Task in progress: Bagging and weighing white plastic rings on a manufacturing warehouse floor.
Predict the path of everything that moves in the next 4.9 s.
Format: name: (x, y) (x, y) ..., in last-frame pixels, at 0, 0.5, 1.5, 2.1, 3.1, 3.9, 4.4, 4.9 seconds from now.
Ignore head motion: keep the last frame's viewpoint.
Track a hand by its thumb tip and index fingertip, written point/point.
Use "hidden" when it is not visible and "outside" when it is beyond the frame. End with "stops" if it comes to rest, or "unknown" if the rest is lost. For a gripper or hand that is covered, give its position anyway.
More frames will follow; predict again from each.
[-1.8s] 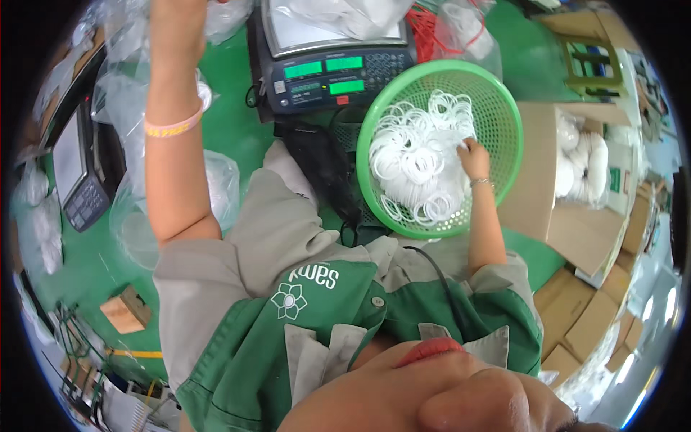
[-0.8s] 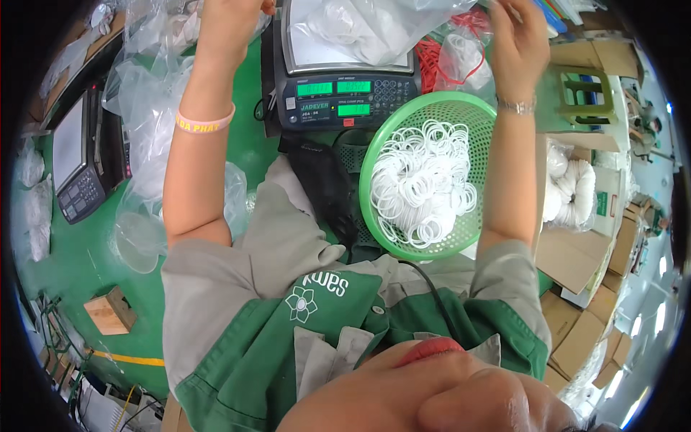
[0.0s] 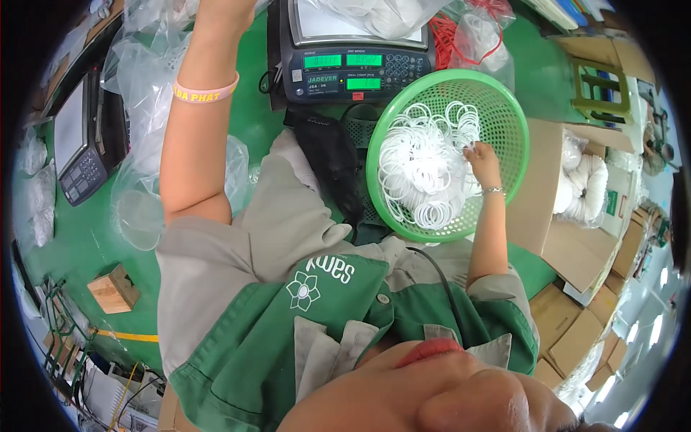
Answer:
small bunch of white rings: (466, 143) (476, 135) (427, 38) (393, 5) hidden hidden hidden hidden
small bunch of white rings: hidden hidden hidden hidden (432, 198) (429, 193) (446, 177) hidden
right hand: (467, 150)/(472, 149) (481, 138)/(478, 136) (465, 57)/(459, 50) outside (442, 199)/(437, 196) (427, 201)/(424, 197) (450, 186)/(455, 172) (551, 215)/(554, 207)

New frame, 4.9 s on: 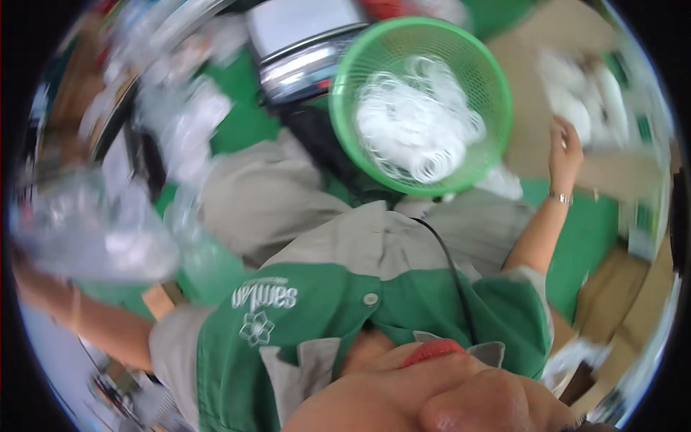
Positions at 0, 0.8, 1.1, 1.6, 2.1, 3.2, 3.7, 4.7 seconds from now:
clear plastic bag for white rings: hidden hidden hidden (546, 185) (512, 129) (363, 91) (354, 101) (428, 113)
large handful of white rings: hidden hidden hidden hidden hidden (419, 135) (415, 140) (460, 61)
right hand: (550, 125)/(552, 118) (470, 213)/(472, 216) (477, 207)/(476, 209) (571, 225)/(562, 215) (572, 141)/(565, 132) (400, 165)/(422, 127) (418, 159)/(423, 134) (451, 84)/(457, 54)

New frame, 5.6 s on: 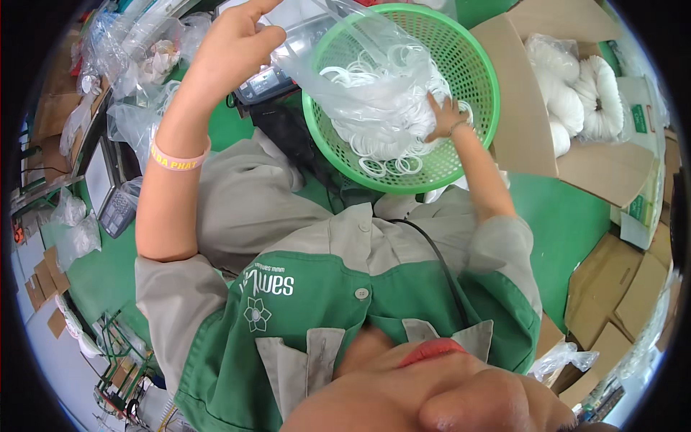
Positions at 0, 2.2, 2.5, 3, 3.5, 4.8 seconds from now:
clear plastic bag for white rings: (373, 92) outside outside outside outside (227, 7)
right hand: (431, 134)/(433, 91) (424, 93)/(420, 88) (399, 85)/(396, 84) outside outside outside

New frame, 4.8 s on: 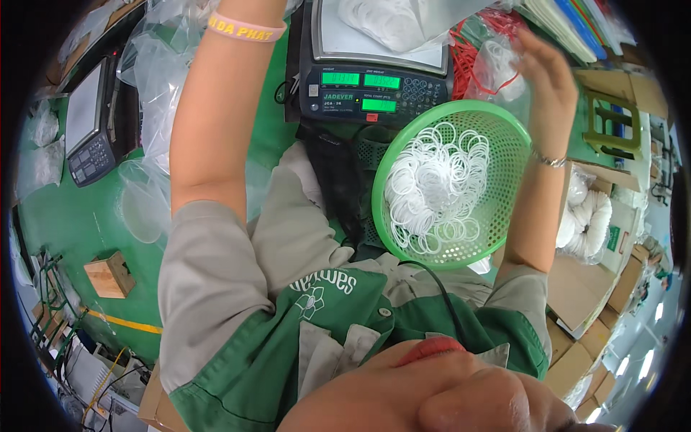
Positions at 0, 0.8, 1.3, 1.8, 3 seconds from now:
clear plastic bag for white rings: (394, 19) (377, 33) (370, 27) (389, 16) (406, 46)
right hand: (530, 51)/(527, 33) (385, 8)/(388, 1) (381, 3)/outside outside outside

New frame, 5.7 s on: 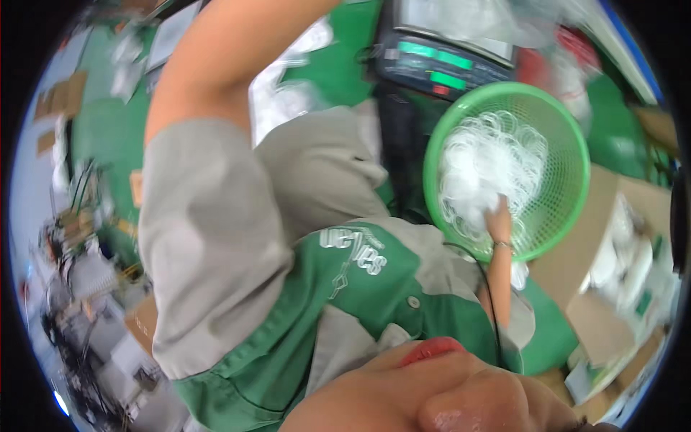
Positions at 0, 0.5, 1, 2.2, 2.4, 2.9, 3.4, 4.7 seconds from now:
clear plastic bag for white rings: (475, 17) (412, 17) (315, 37) (279, 123) (261, 141) (276, 99) hidden hidden
right hand: (487, 209)/(499, 192) (490, 209)/(501, 194) (490, 210)/(500, 195) (485, 219)/(494, 202) (484, 218)/(492, 203) (499, 212)/(519, 194) (508, 277)/(508, 277) (589, 302)/(583, 297)

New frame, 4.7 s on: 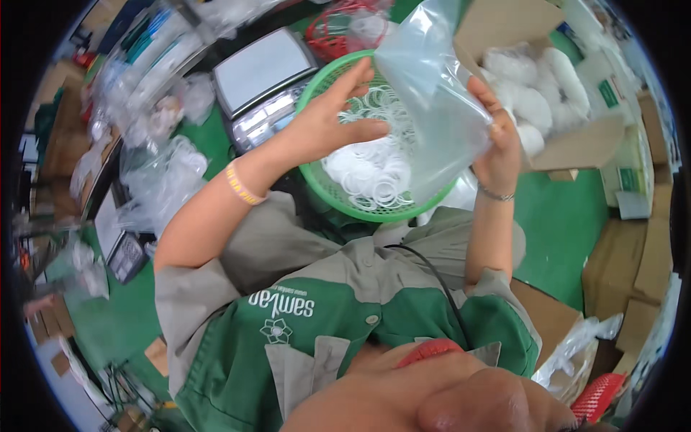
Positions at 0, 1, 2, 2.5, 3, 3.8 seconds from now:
empty clear plastic bag: (437, 103) (277, 126) (254, 151) (250, 122) (249, 113) (249, 129)
handful of white rings: hidden hidden hidden hidden (339, 163) (367, 164)
left hand: (382, 126)/(373, 72) (288, 134)/(278, 143) (210, 97)/(202, 75) (164, 117)/(163, 104) (179, 109)/(178, 87) (165, 115)/(173, 82)
right hand: (491, 126)/(485, 130) (271, 108)/(272, 109) (279, 114)/(277, 59) (355, 95)/(350, 68) (348, 179)/(321, 147) (377, 175)/(364, 157)

